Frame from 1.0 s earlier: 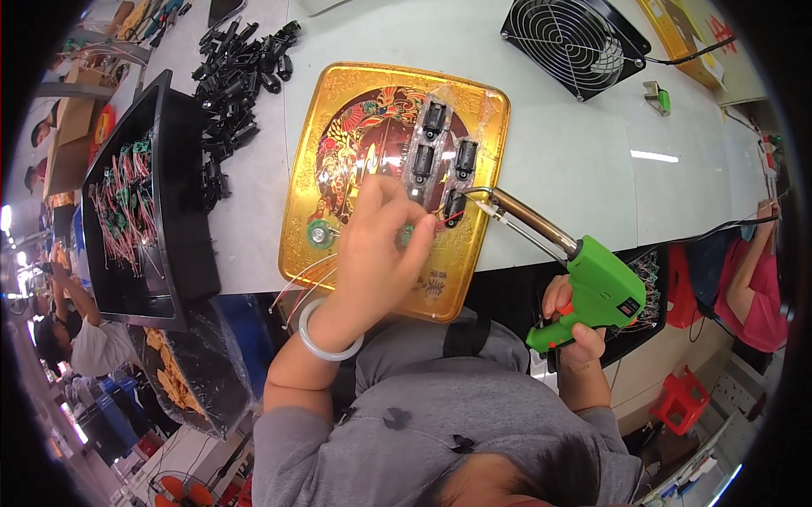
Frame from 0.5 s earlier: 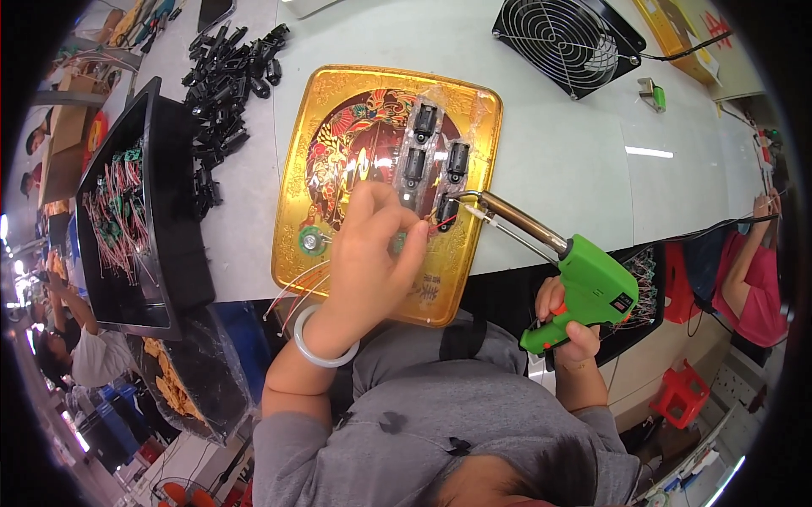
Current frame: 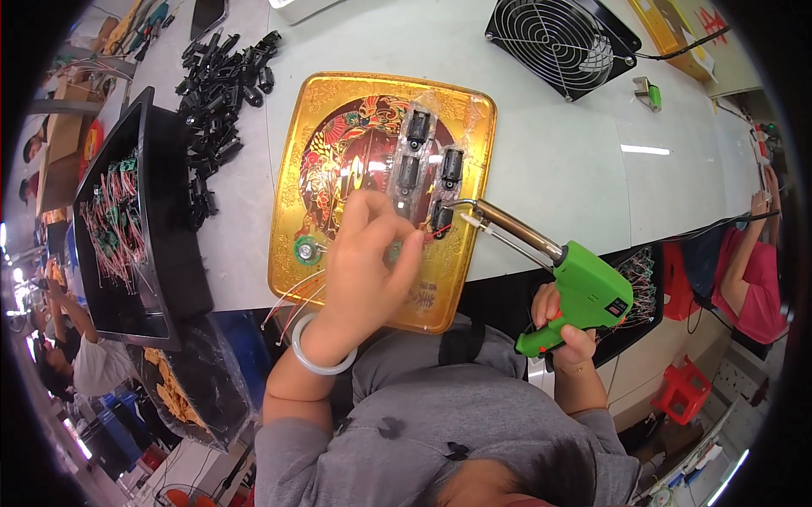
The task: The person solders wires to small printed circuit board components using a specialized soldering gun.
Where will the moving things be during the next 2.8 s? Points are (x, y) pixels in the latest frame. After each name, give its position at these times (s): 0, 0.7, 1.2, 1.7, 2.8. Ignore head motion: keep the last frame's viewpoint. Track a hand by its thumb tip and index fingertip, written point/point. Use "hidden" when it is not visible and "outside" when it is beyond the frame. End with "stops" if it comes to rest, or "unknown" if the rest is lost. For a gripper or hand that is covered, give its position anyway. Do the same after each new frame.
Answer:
green soldering gun: (585, 283) (584, 294) (587, 283) (585, 278) (614, 252)
right hand: (567, 330)/(551, 313) (564, 338)/(543, 318) (575, 331)/(547, 311) (574, 326)/(548, 313) (597, 313)/(560, 262)

